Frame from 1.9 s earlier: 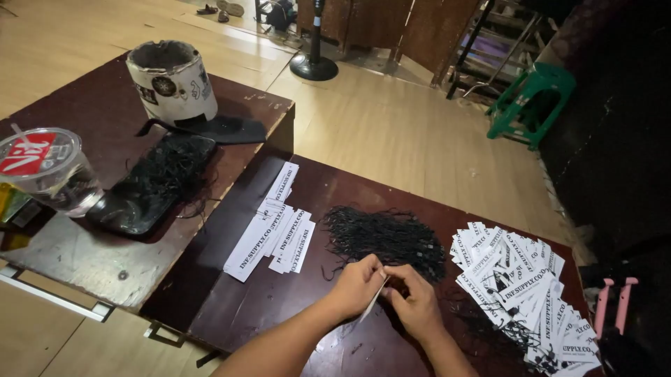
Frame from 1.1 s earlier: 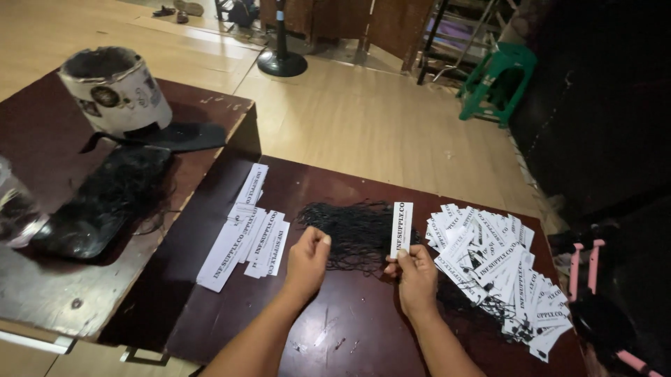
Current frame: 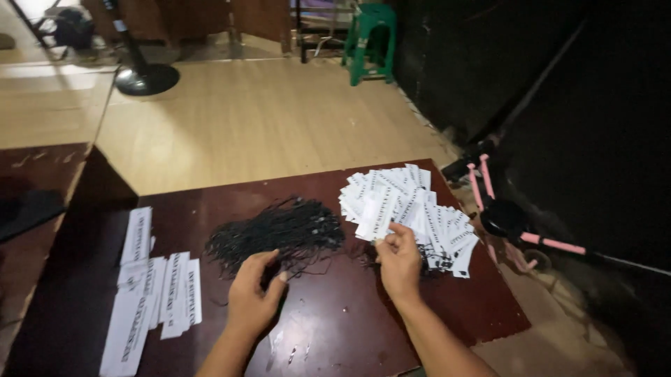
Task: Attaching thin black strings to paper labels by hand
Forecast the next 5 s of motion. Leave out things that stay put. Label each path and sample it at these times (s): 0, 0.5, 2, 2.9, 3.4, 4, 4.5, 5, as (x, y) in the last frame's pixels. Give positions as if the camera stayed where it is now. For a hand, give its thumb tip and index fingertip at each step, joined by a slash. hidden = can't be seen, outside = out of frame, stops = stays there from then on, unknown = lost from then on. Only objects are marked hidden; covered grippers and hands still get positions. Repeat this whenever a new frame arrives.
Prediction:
white printed paper label: (382, 215) (411, 211) stops
thin black string: hidden hidden (302, 276) (312, 265) (315, 246) (304, 273) stops
left hand: (282, 276)/(278, 255) (282, 275)/(281, 259) (308, 289)/(303, 252) (299, 273)/(298, 273) (258, 256)/(258, 259) (302, 278)/(301, 263) (301, 279)/(305, 269) (267, 265)/(268, 258)
right hand: (380, 241)/(388, 228) (428, 236)/(427, 226) (313, 274)/(309, 272) (328, 254)/(326, 253) (365, 233)/(363, 226) (311, 284)/(303, 274) (309, 280)/(314, 287) (315, 270)/(314, 275)

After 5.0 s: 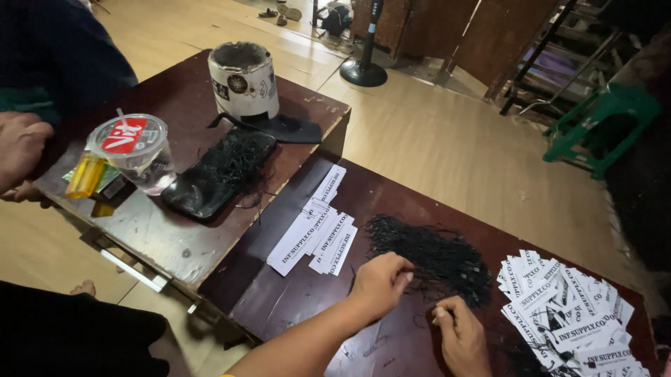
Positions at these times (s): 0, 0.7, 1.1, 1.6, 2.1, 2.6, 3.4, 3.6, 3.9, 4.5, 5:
white printed paper label: (296, 242) (296, 242) (297, 237) (298, 231) (299, 225) (346, 253) (381, 300) (383, 302) (396, 293) (393, 296) (394, 302)
thin black string: (424, 305) (405, 284) (390, 280) (389, 281) (388, 282) (384, 288) (400, 286) (398, 282) (403, 280) (410, 278) (409, 276)
left hand: (408, 274)/(411, 269) (297, 241)/(298, 241) (303, 237)/(304, 238) (302, 235)/(302, 232) (302, 235)/(303, 230) (336, 241)/(334, 221) (373, 295)/(384, 280) (389, 279)/(398, 273) (405, 268)/(407, 275) (407, 276)/(408, 279) (404, 268)/(401, 277)
right hand: (441, 310)/(436, 314) (422, 281)/(419, 285) (406, 277)/(403, 279) (403, 279)/(401, 281) (402, 279)/(399, 281) (397, 284)/(393, 287) (406, 278)/(403, 281) (404, 281)/(403, 283) (411, 279)/(410, 280) (415, 281)/(412, 283) (410, 287)/(414, 270)

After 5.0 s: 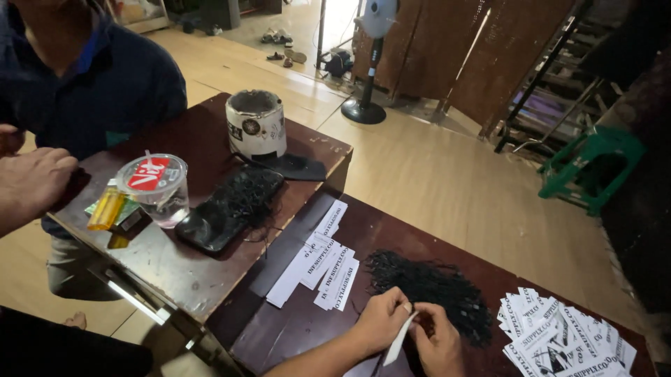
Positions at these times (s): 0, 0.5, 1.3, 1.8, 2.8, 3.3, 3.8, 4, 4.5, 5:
white printed paper label: (399, 337) (424, 294) (491, 297) (507, 320) hidden hidden hidden hidden hidden hidden
thin black string: (412, 312) (403, 312) (442, 329) hidden hidden hidden hidden hidden hidden hidden
thin black string: hidden hidden hidden hidden (435, 321) (429, 333) (443, 328) stops
left hand: (407, 303)/(404, 313) (380, 272)/(380, 281) (408, 314)/(400, 313) (411, 321)/(413, 311) (412, 316)/(415, 311) (422, 337)/(420, 332) (432, 349)/(447, 312) (437, 329)/(435, 330) (444, 327)/(436, 329) (436, 315)/(432, 316)
right hand: (413, 324)/(417, 306) (427, 317)/(425, 324) (484, 323)/(483, 324) (501, 351)/(504, 350) (459, 336)/(458, 329) (442, 337)/(445, 340) (450, 334)/(443, 326) (461, 333)/(457, 329) (453, 333)/(448, 322) (461, 334)/(457, 325)

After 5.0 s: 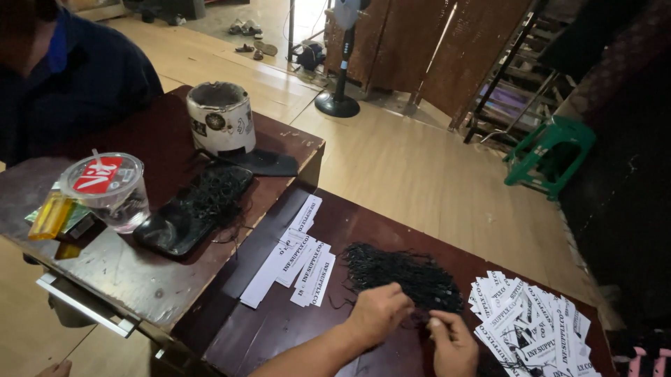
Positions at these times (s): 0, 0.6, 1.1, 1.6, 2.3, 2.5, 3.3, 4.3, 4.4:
white printed paper label: (310, 273) (310, 273) (310, 273) (310, 273) (310, 273) (310, 273) (319, 261) (393, 315) (394, 314)
thin black string: (420, 314) (440, 309) (425, 307) (414, 323) (404, 322) (405, 321) (405, 322) (410, 325) (411, 325)
left hand: (412, 305)/(409, 306) (393, 286)/(391, 288) (400, 300)/(404, 294) (413, 324)/(419, 308) (387, 299)/(386, 284) (336, 279)/(321, 268) (314, 272)/(307, 273) (370, 299)/(374, 296) (373, 294)/(373, 290)
right hand: (436, 321)/(433, 313) (489, 329)/(489, 318) (447, 322)/(447, 310) (413, 332)/(407, 330) (418, 325)/(415, 328) (418, 324)/(416, 325) (418, 322)/(415, 323) (413, 319)/(408, 318) (415, 319)/(409, 322)

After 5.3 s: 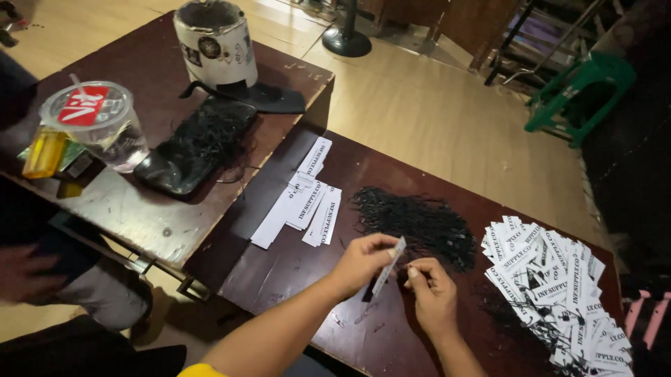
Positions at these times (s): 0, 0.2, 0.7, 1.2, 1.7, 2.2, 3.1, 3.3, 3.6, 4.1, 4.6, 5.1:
white printed paper label: (387, 269) (386, 282) (393, 279) (410, 289) (418, 251) (479, 246) (588, 287) (575, 288) stops
thin black string: (404, 271) (405, 269) (411, 269) (410, 273) (401, 272) (406, 256) hidden hidden hidden hidden hidden hidden
thin black string: hidden hidden hidden hidden hidden hidden hidden hidden (406, 255) (405, 262) (414, 268) (427, 253)
left hand: (398, 254)/(403, 246) (403, 268)/(409, 262) (404, 262)/(407, 266) (404, 271)/(402, 274) (393, 247)/(397, 254) (370, 227)/(368, 231) (393, 261)/(398, 252) (389, 257)/(393, 250) (390, 254)/(395, 248) (395, 258)/(400, 254) (410, 273)/(415, 261) (377, 234)/(379, 234)
right hand: (414, 269)/(409, 271) (412, 270)/(408, 274) (415, 270)/(412, 275) (414, 277)/(411, 283) (415, 272)/(418, 277) (457, 268)/(457, 269) (565, 315)/(577, 309) (489, 273)/(486, 265) (419, 267)/(417, 259) (414, 270)/(419, 271) (424, 268)/(421, 262) (481, 274)/(478, 268)

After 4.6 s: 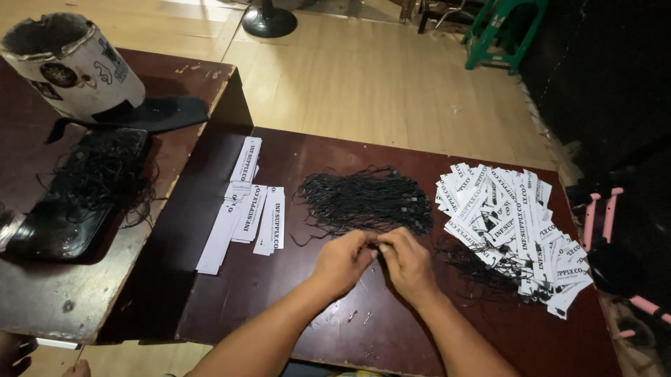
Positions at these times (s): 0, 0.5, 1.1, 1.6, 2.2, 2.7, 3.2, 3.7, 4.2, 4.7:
white printed paper label: (248, 214) (248, 214) (248, 214) (248, 214) (248, 214) (249, 200) (247, 202) (271, 211) (311, 239) (368, 240)
thin black string: (374, 246) (384, 227) (369, 257) (369, 240) (381, 246) (380, 246) (380, 247) (370, 248) (369, 254) (387, 252)
left hand: (373, 252)/(375, 238) (331, 223)/(332, 222) (370, 261)/(374, 235) (339, 229)/(339, 217) (264, 215)/(246, 213) (245, 209)/(243, 201) (246, 202)/(252, 204) (272, 225)/(271, 202) (305, 234)/(308, 207) (360, 223)/(361, 207)
right hand: (383, 244)/(379, 239) (439, 232)/(435, 227) (368, 267)/(366, 265) (397, 239)/(396, 243) (393, 238)/(393, 243) (393, 238)/(392, 244) (392, 238)/(391, 245) (382, 247)/(381, 250) (380, 249)/(379, 254) (387, 247)/(387, 252)

